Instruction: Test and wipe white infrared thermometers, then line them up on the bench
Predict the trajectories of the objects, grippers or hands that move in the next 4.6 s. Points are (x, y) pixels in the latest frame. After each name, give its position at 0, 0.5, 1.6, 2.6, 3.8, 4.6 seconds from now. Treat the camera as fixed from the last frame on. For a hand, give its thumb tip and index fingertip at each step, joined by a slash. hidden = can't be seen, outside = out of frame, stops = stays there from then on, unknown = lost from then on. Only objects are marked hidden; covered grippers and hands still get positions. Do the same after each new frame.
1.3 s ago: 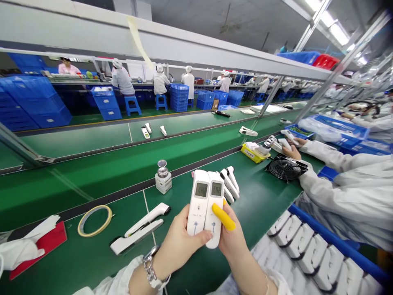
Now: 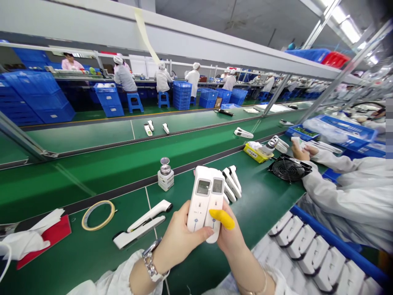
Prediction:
white infrared thermometer: (200, 199) (193, 197) (185, 194) (188, 191) (190, 194) (155, 178)
white infrared thermometer: (215, 206) (209, 207) (200, 205) (204, 199) (211, 191) (174, 183)
white wiping cloth: hidden hidden (208, 220) (205, 206) (201, 230) (194, 201)
left hand: (212, 228)/(205, 205) (208, 222)/(201, 200) (199, 222)/(194, 195) (195, 220)/(194, 208) (198, 229)/(199, 210) (167, 189)/(161, 185)
right hand: (210, 205)/(208, 197) (217, 199)/(206, 191) (197, 201)/(189, 194) (210, 198)/(207, 191) (197, 200)/(185, 204) (216, 161)/(217, 155)

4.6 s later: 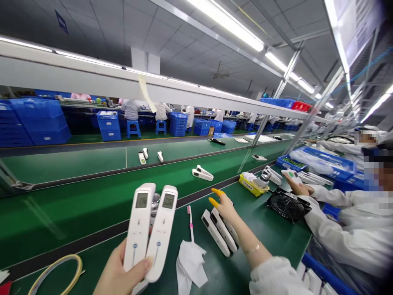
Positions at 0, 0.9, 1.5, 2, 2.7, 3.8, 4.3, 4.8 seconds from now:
white infrared thermometer: (139, 227) (149, 224) (156, 238) (178, 254) (181, 260) (193, 256) (193, 259) (196, 259)
white infrared thermometer: (161, 233) (168, 230) (178, 254) (202, 282) (201, 280) (207, 253) (207, 256) (209, 268)
pair of white thermometers: (203, 173) (215, 181) (240, 216) (232, 220) stops
left hand: (150, 247)/(145, 234) (162, 253)/(161, 231) (169, 277)/(170, 248) outside/(185, 262) outside/(192, 267) outside/(187, 243) outside/(185, 240) (198, 293)/(182, 239)
right hand: (211, 197)/(211, 189) (220, 185)/(222, 184) (241, 226)/(242, 225) (213, 293)/(200, 260) (219, 270)/(197, 256) (201, 267)/(196, 240) (198, 270)/(191, 250) (202, 274)/(194, 255)

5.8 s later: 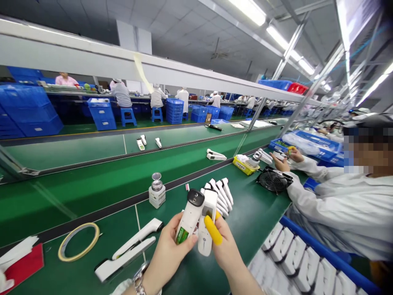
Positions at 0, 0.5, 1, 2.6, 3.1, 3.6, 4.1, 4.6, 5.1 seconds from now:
white infrared thermometer: (189, 218) (181, 215) hidden (149, 200) (138, 197) (160, 202) (187, 209) (187, 221) (178, 217)
white infrared thermometer: (207, 223) (216, 233) (212, 228) (164, 201) (154, 196) (174, 206) (200, 219) (203, 222) (204, 224)
pair of white thermometers: (216, 155) (216, 155) (216, 155) (216, 155) (187, 162) (237, 183) (234, 188) stops
left hand: (197, 232)/(190, 212) (196, 224)/(183, 213) unknown
right hand: (204, 219)/(199, 210) (224, 212)/(210, 213) (218, 213)/(210, 198) (194, 171)/(195, 166) (191, 167)/(192, 165) (236, 189)/(237, 188) (211, 204)/(199, 199) (207, 202)/(196, 198) (209, 205)/(200, 208)

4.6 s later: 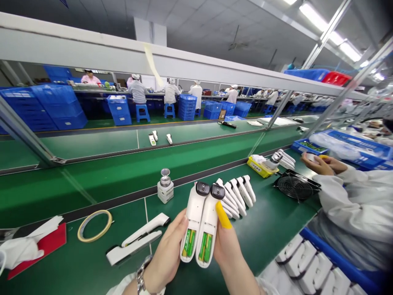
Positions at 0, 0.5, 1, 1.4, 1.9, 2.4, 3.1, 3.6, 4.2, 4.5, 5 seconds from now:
white infrared thermometer: (193, 221) (184, 216) (186, 220) (187, 221) (189, 221) (156, 206) (120, 197) (118, 194) (131, 195) (132, 195) (153, 201)
white infrared thermometer: (209, 225) (211, 227) (214, 205) (210, 218) (207, 225) (171, 204) (138, 202) (135, 199) (145, 201) (146, 200) (162, 211)
white wiping cloth: (198, 225) (198, 225) (198, 225) (198, 225) (195, 226) (191, 228) (181, 208) (165, 187) (168, 184) (166, 189) (178, 194)
left hand: (187, 216)/(193, 204) (179, 212)/(190, 211) (185, 218)/(191, 211) (187, 218)/(191, 209) (202, 232)/(197, 215) (174, 209)/(171, 193) (143, 204)/(139, 182) (142, 195)/(132, 180) (152, 201)/(146, 187) (152, 200)/(147, 187) (168, 209)/(163, 189)
right hand: (215, 204)/(204, 198) (217, 208)/(207, 209) (212, 200)/(206, 195) (215, 206)/(203, 208) (202, 214)/(198, 208) (194, 219)/(193, 217) (180, 202)/(177, 200) (162, 186)/(164, 179) (166, 184)/(164, 177) (166, 185)/(164, 180) (174, 195)/(170, 188)

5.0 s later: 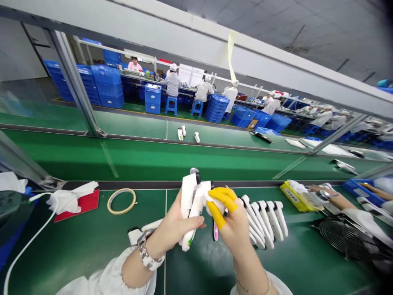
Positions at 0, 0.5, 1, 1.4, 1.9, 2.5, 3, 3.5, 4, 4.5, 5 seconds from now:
white infrared thermometer: (187, 201) (206, 216) (210, 226) (209, 225) (208, 223) (210, 223) (209, 229) (210, 224) (207, 219) stops
white infrared thermometer: (196, 215) (204, 241) (208, 250) (207, 249) (206, 247) (204, 254) (204, 255) (210, 244) (208, 241) (206, 244) (210, 237)
white wiping cloth: (215, 202) (222, 220) (225, 227) (223, 231) (223, 232) (220, 239) (219, 235) (251, 224) (254, 228) (222, 226) (250, 221)
left hand: (205, 215)/(198, 191) (214, 244)/(215, 213) (215, 257)/(218, 230) (215, 256)/(218, 229) (213, 252)/(216, 222) (213, 258)/(219, 222) (213, 259)/(218, 225) (214, 256)/(216, 216) (215, 253)/(216, 213) (210, 250)/(216, 207) (214, 248)/(217, 209)
right hand: (211, 202)/(210, 194) (216, 214)/(212, 209) (218, 222)/(215, 219) (217, 223)/(214, 220) (218, 223)/(215, 219) (219, 227)/(216, 224) (218, 219)/(211, 216) (258, 214)/(261, 210) (263, 218)/(268, 213) (219, 235)/(215, 230) (257, 208)/(256, 203)

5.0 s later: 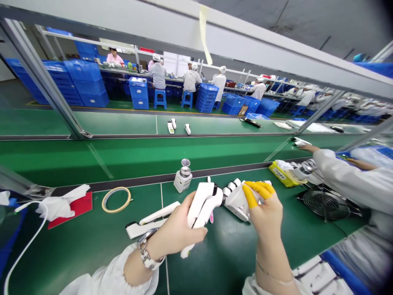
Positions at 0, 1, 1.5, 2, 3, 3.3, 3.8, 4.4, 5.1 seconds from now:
white infrared thermometer: (198, 205) (203, 208) (196, 214) (197, 220) (214, 213) (190, 210) (191, 213) (195, 226) (201, 222)
white infrared thermometer: (202, 220) (209, 226) (209, 224) (215, 224) (227, 214) (220, 222) (225, 225) (227, 229) (228, 233)
white wiping cloth: (238, 202) (240, 223) stops
left hand: (205, 229)/(207, 194) (217, 235)/(207, 194) (210, 217)/(210, 204) (202, 216)/(217, 210) (215, 230)/(211, 198) (195, 198)/(205, 199) (190, 195)/(201, 199) (197, 202)/(205, 198) (197, 202)/(205, 198)
right hand: (244, 188)/(244, 184) (238, 195)/(226, 195) (211, 214)/(207, 196) (219, 207)/(216, 197) (214, 218)/(214, 203) (225, 209)/(215, 207) (233, 217)/(218, 210) (232, 221)/(222, 214) (239, 221)/(222, 216)

